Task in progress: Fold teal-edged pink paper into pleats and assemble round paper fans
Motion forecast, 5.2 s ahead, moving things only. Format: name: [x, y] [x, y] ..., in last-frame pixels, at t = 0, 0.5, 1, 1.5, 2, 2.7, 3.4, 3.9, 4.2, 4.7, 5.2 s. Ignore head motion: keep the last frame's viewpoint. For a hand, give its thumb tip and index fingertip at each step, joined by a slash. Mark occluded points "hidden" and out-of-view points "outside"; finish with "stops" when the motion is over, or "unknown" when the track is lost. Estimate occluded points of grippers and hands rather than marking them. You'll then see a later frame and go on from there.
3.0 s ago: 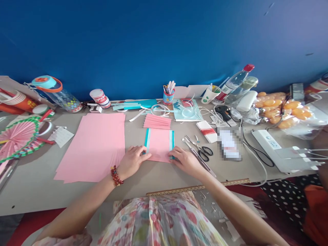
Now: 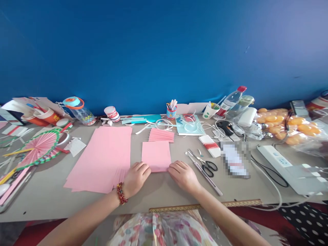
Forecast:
left hand: [151, 172]/[151, 174] [147, 167]/[147, 169] stops
right hand: [170, 171]/[168, 171] [162, 167]/[163, 169] [158, 164]/[161, 165] [158, 165]/[160, 165] [159, 166]/[160, 166] [169, 164]/[170, 165] stops

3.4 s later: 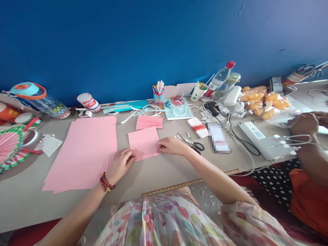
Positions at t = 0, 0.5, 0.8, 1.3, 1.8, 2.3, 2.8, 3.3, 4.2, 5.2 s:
left hand: [137, 156]/[134, 159] [136, 156]/[134, 159] [136, 157]/[134, 159] [136, 156]/[135, 159] [136, 157]/[135, 159] [135, 159]/[148, 156] [137, 166]/[147, 157] [141, 185]/[143, 158] [138, 181]/[139, 159] [135, 155]/[141, 152]
right hand: [160, 150]/[161, 150] [160, 149]/[161, 150] [160, 150]/[161, 150] [160, 150]/[161, 150] [160, 150]/[161, 150] [159, 151]/[160, 150] [164, 160]/[160, 154] [160, 168]/[159, 152] [155, 160]/[151, 152] [161, 153]/[161, 144]

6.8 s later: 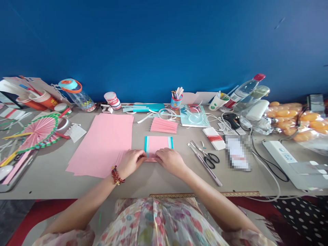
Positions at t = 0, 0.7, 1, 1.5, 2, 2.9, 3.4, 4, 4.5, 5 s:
left hand: [147, 157]/[146, 159] [144, 153]/[144, 156] [144, 154]/[144, 156] [145, 158]/[147, 158] [145, 164]/[151, 160] [147, 164]/[154, 159] [147, 164]/[154, 159] [146, 163]/[153, 159] [146, 167]/[155, 160] [154, 180]/[156, 156]
right hand: [155, 159]/[158, 158] [149, 156]/[151, 155] [148, 156]/[151, 155] [150, 155]/[152, 155] [164, 155]/[165, 156] [174, 159]/[173, 160] [175, 160]/[173, 161] [174, 160]/[173, 161] [176, 165]/[169, 161] [167, 178]/[168, 160]

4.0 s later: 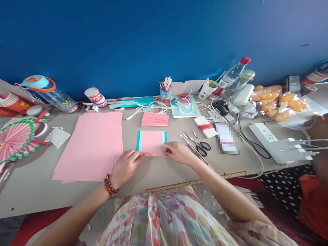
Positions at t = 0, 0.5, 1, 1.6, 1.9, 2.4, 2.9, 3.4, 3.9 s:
teal-edged pink paper: [152, 143] [152, 143] [151, 145] [152, 143] [152, 143] [152, 144] [154, 143] [145, 145] [153, 145]
left hand: [140, 160]/[147, 155] [140, 164]/[148, 156] [148, 176]/[148, 152] [160, 184]/[160, 154] [152, 180]/[149, 151] [142, 163]/[142, 150] [139, 158]/[143, 155] [148, 158]/[151, 157] [140, 159]/[142, 159]
right hand: [167, 153]/[167, 154] [170, 158]/[162, 155] [161, 172]/[162, 154] [162, 171]/[162, 154] [163, 172]/[161, 156] [154, 157]/[153, 156] [149, 159]/[147, 157] [156, 159]/[154, 157] [164, 156]/[162, 157]

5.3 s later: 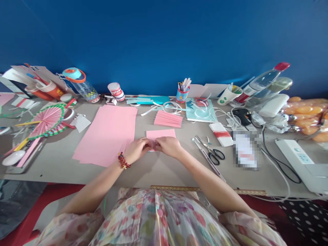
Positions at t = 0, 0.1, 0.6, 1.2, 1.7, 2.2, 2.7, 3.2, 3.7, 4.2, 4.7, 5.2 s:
teal-edged pink paper: [161, 139] [161, 139] [161, 139] [161, 139] [161, 139] [160, 139] [161, 140] [162, 139] [162, 140] [161, 141] [169, 141] [164, 140]
left hand: [151, 147]/[151, 148] [151, 146]/[151, 149] [152, 148]/[151, 149] [151, 147]/[149, 149] [151, 147]/[150, 149] [151, 147]/[150, 149] [150, 147]/[150, 149] [148, 152]/[155, 149] [151, 176]/[155, 149] [149, 161]/[150, 143] [159, 150]/[162, 140] [151, 144]/[159, 140]
right hand: [156, 147]/[158, 146] [156, 147]/[158, 147] [156, 147]/[157, 146] [175, 146]/[174, 146] [175, 146]/[177, 147] [175, 147]/[176, 147] [174, 148]/[179, 147] [179, 150]/[176, 149] [179, 159]/[175, 148] [165, 151]/[164, 150] [159, 154]/[156, 149] [164, 151]/[161, 150]

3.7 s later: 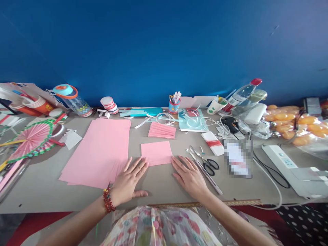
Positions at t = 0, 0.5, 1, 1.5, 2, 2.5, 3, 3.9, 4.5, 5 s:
left hand: [147, 194]/[149, 163] [144, 177]/[144, 158] [153, 166]/[156, 155] [145, 159]/[153, 154] [152, 167]/[153, 166] [149, 166]/[149, 167] [147, 167]/[146, 167] [145, 159]/[145, 161] [146, 160]/[145, 163] [146, 161]/[146, 164]
right hand: [175, 172]/[170, 161] [160, 165]/[159, 163] [154, 169]/[150, 164] [159, 166]/[156, 165] [164, 166]/[162, 166] [168, 165]/[165, 164] [161, 167]/[161, 167] [152, 159]/[156, 158] [153, 161]/[156, 159] [164, 157]/[164, 159]

